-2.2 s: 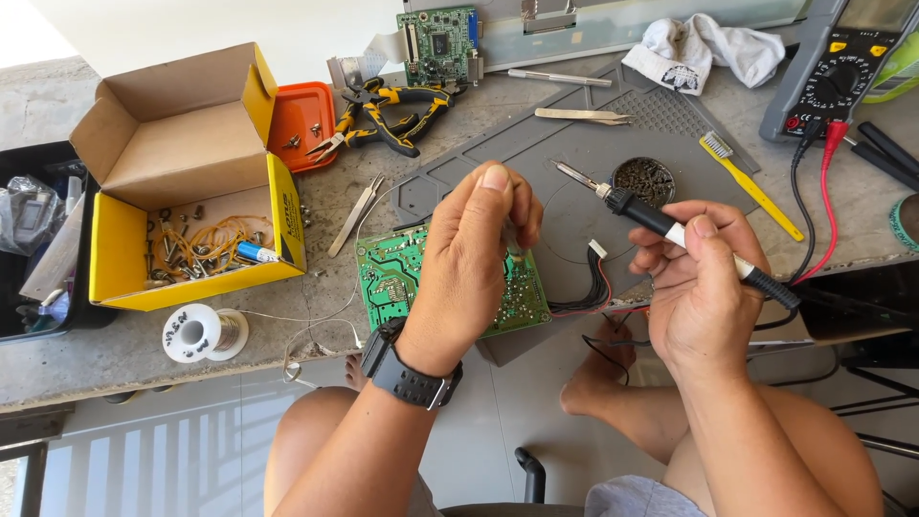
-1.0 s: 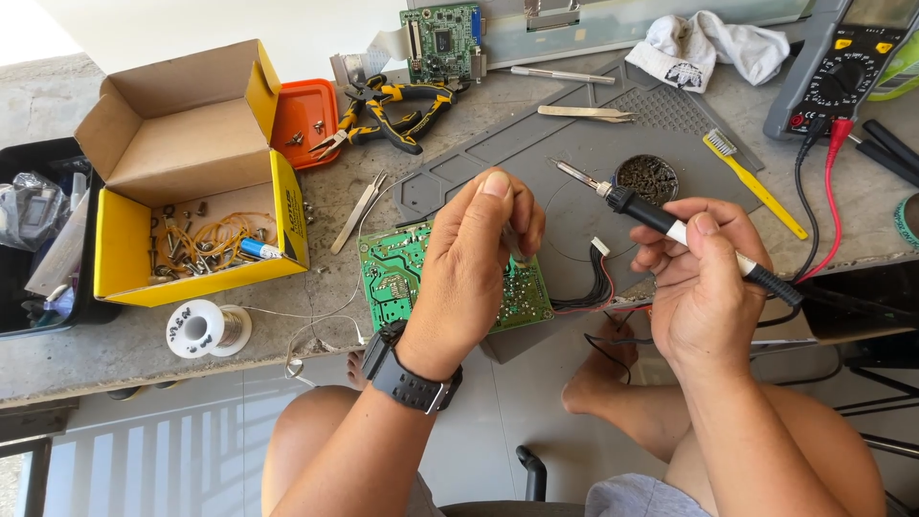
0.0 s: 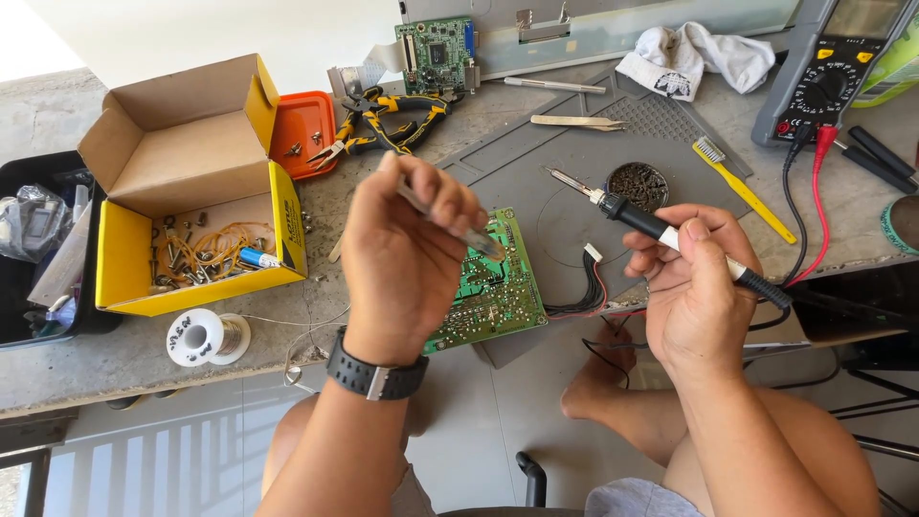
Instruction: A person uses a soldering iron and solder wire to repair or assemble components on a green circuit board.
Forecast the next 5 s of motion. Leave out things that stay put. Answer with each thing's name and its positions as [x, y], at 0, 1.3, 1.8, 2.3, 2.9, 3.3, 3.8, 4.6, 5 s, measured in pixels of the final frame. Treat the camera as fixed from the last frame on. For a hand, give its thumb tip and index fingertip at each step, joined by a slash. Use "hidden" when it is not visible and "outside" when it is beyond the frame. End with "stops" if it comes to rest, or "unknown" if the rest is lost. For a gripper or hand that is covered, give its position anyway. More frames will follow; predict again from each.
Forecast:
clear flux syringe: [448, 218] [512, 257] [521, 272] [521, 276] [525, 297] [517, 293] [503, 287] [524, 298] [486, 260]
left hand: [395, 162]/[420, 203] [501, 214]/[530, 239] [517, 222]/[545, 257] [515, 228]/[542, 263] [522, 249]/[549, 286] [511, 246]/[538, 282] [493, 240]/[522, 273] [522, 251]/[549, 285] [459, 222]/[508, 239]

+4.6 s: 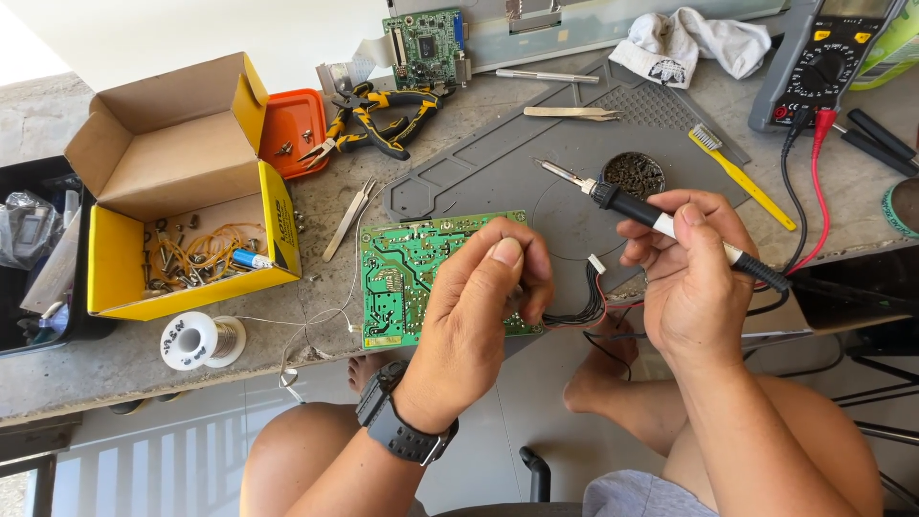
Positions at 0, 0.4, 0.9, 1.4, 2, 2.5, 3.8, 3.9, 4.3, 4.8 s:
black and white soldering iron: [661, 223] [661, 221] [721, 207] [780, 184] [760, 196] [778, 202] [675, 219] [678, 220] [673, 231] [668, 229]
clear flux syringe: [515, 293] [476, 255] [466, 151] [498, 136] [475, 144] stops
solder wire from white spool: [292, 323] [292, 323] [292, 323] [292, 323] [292, 323] [292, 323] [275, 303] [280, 302] [284, 298] [292, 299]
left hand: [511, 245]/[540, 279] [447, 217]/[498, 233] [459, 144]/[439, 132] [446, 160]/[468, 154] [366, 197]/[362, 187] [331, 211]/[330, 190] [435, 231]/[431, 231] [439, 233]/[432, 229] [461, 236]/[459, 238] [477, 236]/[475, 236]
right hand: [684, 210]/[659, 208] [686, 208]/[657, 206] [757, 195]/[722, 184] [760, 183]/[783, 169] [738, 173]/[743, 187] [778, 182]/[768, 184] [668, 206]/[670, 211] [666, 207]/[670, 213] [664, 217]/[668, 223] [655, 214]/[661, 222]

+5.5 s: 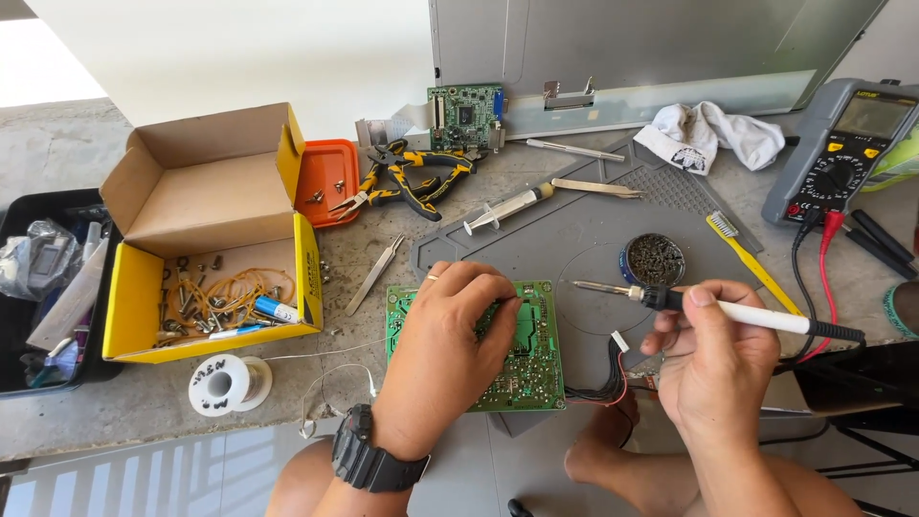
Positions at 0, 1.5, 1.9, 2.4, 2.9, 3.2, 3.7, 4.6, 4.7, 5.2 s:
black and white soldering iron: [701, 304] [550, 215] [607, 240] [644, 263] [642, 264] [643, 261] [666, 262] [703, 303] [699, 301] [685, 302]
solder wire from white spool: [327, 353] [295, 366] [297, 361] [304, 352] [308, 348] [303, 352] [305, 358] [329, 359] stops
round tin of tip-cleaning wool: [653, 261] [510, 243] [485, 253] stops
left hand: [513, 299]/[511, 306] [430, 244]/[435, 244] [438, 255]/[440, 251] [450, 262]/[450, 266] [458, 267]/[459, 271] [454, 264]/[456, 267] [476, 274]/[469, 277] [515, 297]/[510, 309] stops
right hand: [696, 291]/[698, 298] [505, 270]/[514, 197] [570, 255]/[566, 229] [624, 262]/[617, 247] [633, 254]/[616, 252] [635, 254]/[615, 251] [660, 258]/[643, 250] [683, 290]/[680, 296] [681, 286]/[678, 293] [665, 288]/[663, 297]

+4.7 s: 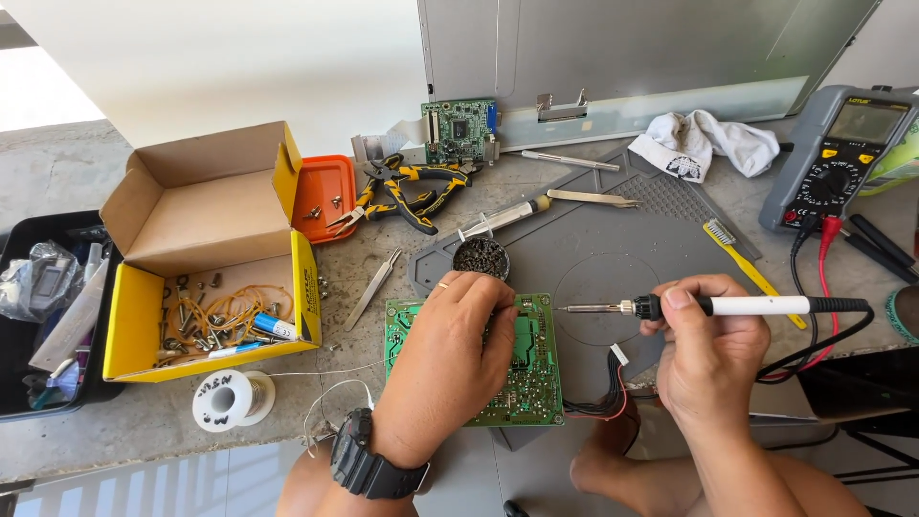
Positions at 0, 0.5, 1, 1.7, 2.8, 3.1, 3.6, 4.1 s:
black and white soldering iron: [695, 306] [681, 307] [685, 306] [705, 292] [688, 320] [692, 326] [759, 301] [697, 283]
large green circuit board with cable: [511, 365] [511, 365] [511, 365] [511, 365] [457, 380] [433, 408] [486, 385] [511, 365]
solder wire from white spool: [330, 372] [329, 373] [329, 372] [326, 370] hidden hidden hidden [309, 391]
left hand: [507, 309]/[505, 315] [504, 310]/[502, 315] [504, 307]/[500, 318] [497, 306]/[494, 304] [432, 473]/[369, 254] outside/[344, 248] [483, 464]/[409, 262] [522, 440]/[509, 269]
right hand: [677, 291]/[674, 298] [661, 294]/[659, 302] [666, 294]/[662, 301] [687, 275]/[685, 281] [657, 325]/[636, 278] [666, 331]/[635, 289] [752, 298]/[730, 251] [700, 274]/[694, 278]

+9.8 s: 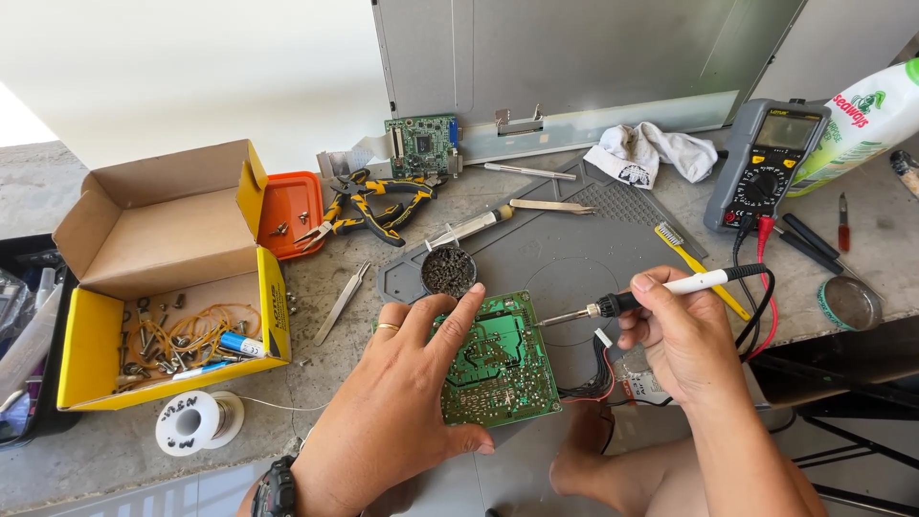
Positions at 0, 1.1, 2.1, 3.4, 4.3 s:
black and white soldering iron: [652, 293] [651, 295] [690, 267] [663, 304] [657, 305]
large green circuit board with cable: [485, 363] [484, 360] [449, 334] [469, 377] [475, 377]
left hand: [494, 455]/[479, 288] [493, 454]/[477, 288] [446, 395]/[441, 293] [482, 402]/[472, 305] [466, 341]/[464, 343]
right hand: [637, 282]/[641, 290] [636, 282]/[640, 292] [701, 253]/[681, 263] [656, 292]/[655, 302] [651, 288]/[649, 302]

